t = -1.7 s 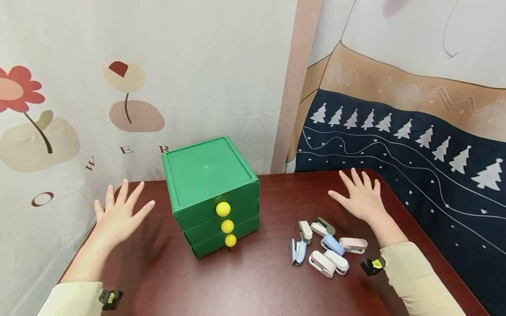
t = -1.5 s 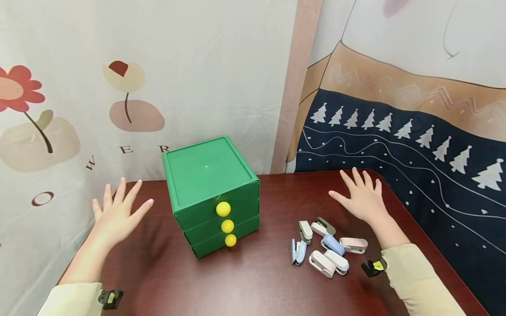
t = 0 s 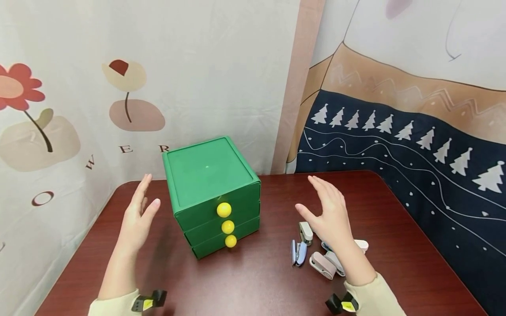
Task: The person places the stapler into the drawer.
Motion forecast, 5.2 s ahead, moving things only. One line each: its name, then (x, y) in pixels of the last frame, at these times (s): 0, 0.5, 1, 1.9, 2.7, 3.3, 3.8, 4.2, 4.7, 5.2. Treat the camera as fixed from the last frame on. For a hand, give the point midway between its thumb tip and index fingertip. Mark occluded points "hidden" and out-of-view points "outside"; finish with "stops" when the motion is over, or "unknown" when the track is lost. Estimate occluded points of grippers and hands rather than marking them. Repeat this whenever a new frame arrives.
green top drawer with yellow knob: (221, 206) (221, 206) (221, 206) (221, 206) (222, 210) (228, 225) (233, 240) (237, 250) stops
left hand: (147, 188) (155, 190) (159, 194) (161, 197) stops
right hand: (296, 191) (276, 199) (253, 206) (223, 214) (217, 217) (226, 233) (232, 249) (236, 260) (239, 261) (275, 246)

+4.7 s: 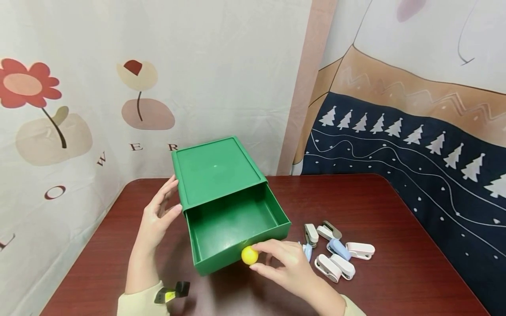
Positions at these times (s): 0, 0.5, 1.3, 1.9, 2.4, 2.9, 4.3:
white and grey stapler: (311, 234) (311, 234) (311, 234) (310, 235) (311, 235) (312, 228) (282, 197)
right hand: (245, 260) (281, 246) (303, 232) (302, 234) (301, 236) (301, 225) (272, 196)

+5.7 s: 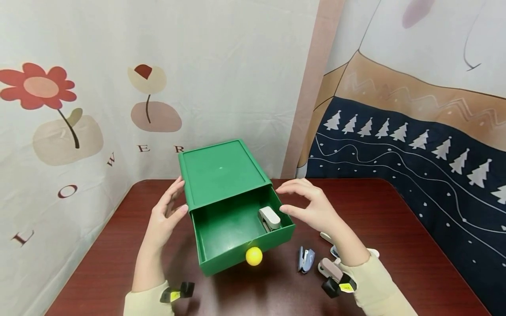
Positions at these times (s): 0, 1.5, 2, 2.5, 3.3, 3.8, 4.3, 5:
white and grey stapler: (327, 236) (327, 236) (327, 236) (332, 234) (331, 227) (325, 217) (315, 207) (268, 208)
right hand: (273, 201) (321, 226) (322, 230) (322, 232) (323, 223) (317, 214) (304, 202) (257, 207)

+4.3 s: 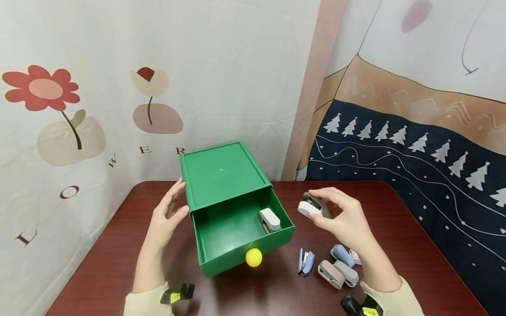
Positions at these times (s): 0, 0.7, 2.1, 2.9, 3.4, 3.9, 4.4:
white and grey stapler: (314, 208) (267, 209) (248, 233) stops
right hand: (303, 204) (256, 208) (252, 213) (292, 221) (296, 236) (296, 249) (296, 255)

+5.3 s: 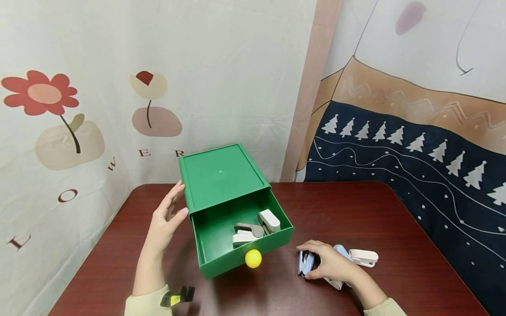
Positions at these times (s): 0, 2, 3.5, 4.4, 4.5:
light blue stapler: (306, 262) (312, 225) (238, 220) (222, 236) (217, 245)
right hand: (294, 263) (299, 223) (226, 221) (210, 236) (210, 236)

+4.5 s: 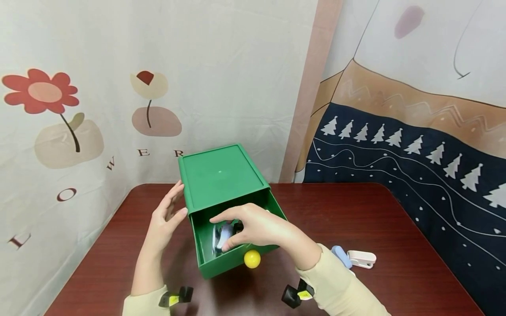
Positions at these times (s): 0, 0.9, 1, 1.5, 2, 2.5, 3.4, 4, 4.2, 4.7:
green top drawer with yellow knob: (247, 254) (247, 254) (247, 254) (247, 254) (246, 252) (239, 229) (232, 211) stops
right hand: (210, 236) (246, 246) (248, 252) (246, 269) (242, 263) (233, 238) (224, 217) (237, 223) (235, 230) (229, 235)

